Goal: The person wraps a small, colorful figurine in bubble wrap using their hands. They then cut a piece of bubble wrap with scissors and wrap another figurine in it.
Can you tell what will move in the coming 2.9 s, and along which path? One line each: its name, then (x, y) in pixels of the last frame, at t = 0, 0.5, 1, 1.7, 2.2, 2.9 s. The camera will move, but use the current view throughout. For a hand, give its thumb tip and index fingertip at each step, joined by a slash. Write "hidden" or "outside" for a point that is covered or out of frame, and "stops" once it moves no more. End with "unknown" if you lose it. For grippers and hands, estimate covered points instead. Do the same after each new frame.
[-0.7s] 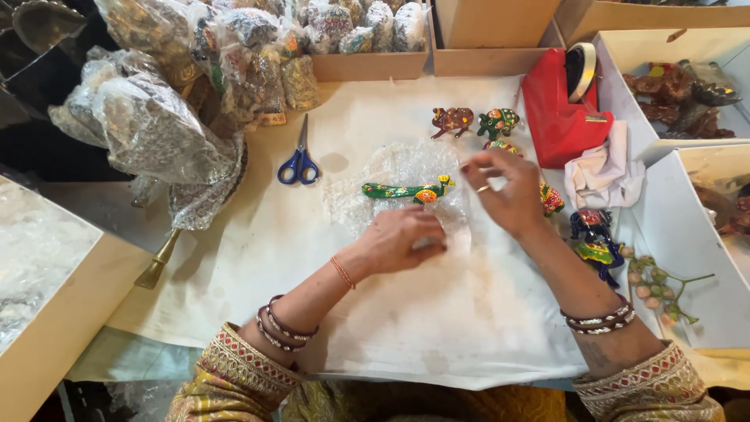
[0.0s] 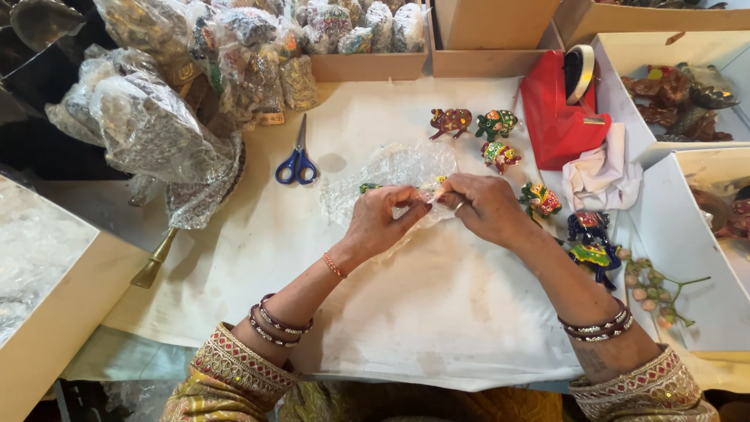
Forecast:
green peacock figurine: (405, 190) (405, 190) (410, 191) (412, 173) (415, 196) (398, 200)
clear bubble wrap sheet: (393, 188) (393, 188) (408, 174) (420, 167) (422, 180) (394, 177)
left hand: (428, 210)/(421, 202) (425, 203)/(416, 202) (406, 226)/(404, 182) (399, 186)/(374, 156) (386, 198)/(389, 198) (338, 163)/(325, 142)
right hand: (447, 199)/(449, 194) (441, 204)/(449, 198) (464, 160)/(473, 168) (473, 151)/(480, 157) (472, 155)/(482, 159) (437, 202)/(433, 183)

